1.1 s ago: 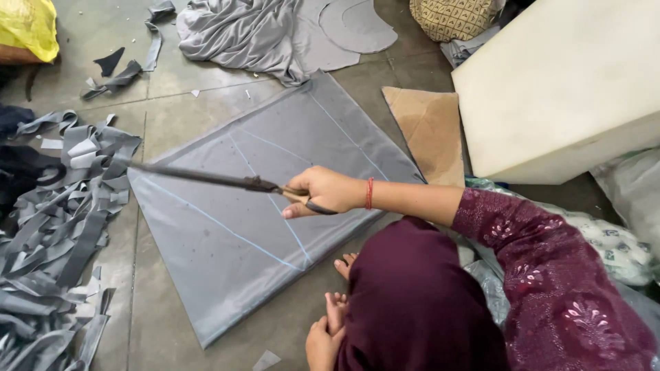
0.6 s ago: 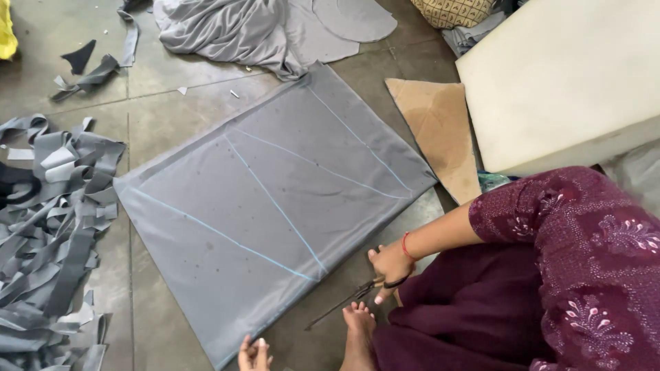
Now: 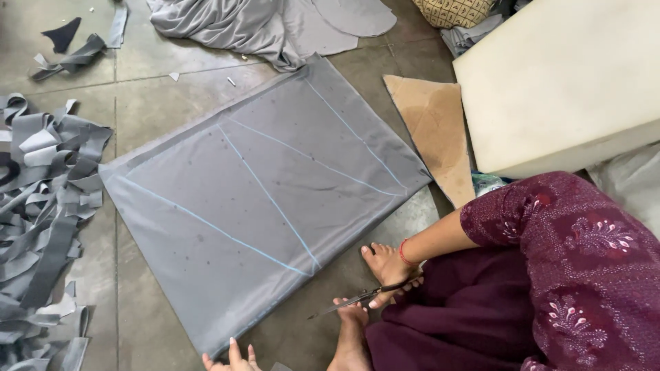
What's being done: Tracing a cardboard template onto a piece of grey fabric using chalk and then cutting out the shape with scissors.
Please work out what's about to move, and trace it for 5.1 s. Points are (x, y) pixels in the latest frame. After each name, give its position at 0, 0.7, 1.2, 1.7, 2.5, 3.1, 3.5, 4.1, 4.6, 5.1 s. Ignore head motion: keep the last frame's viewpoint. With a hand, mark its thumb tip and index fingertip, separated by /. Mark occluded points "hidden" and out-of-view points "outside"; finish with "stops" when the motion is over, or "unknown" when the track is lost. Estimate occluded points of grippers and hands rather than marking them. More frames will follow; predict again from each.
large metal tailor's scissors: (366, 296) (363, 310) (343, 339) (349, 314) (363, 317) (344, 303) (328, 304) (329, 305) (318, 302) (306, 294)
left hand: (233, 342)/(204, 354) (249, 335)/(246, 322) (269, 335)/(266, 321) (267, 320)/(267, 312) (305, 296)/(302, 287) (302, 303)/(302, 296) stops
right hand: (376, 309)/(363, 245) (368, 316)/(363, 254) (359, 336)/(383, 361) (360, 316)/(391, 342) (374, 318)/(400, 353) (358, 305)/(383, 327) (341, 308)/(361, 330) (342, 318)/(364, 329) (329, 309)/(352, 324) (313, 299)/(344, 319)

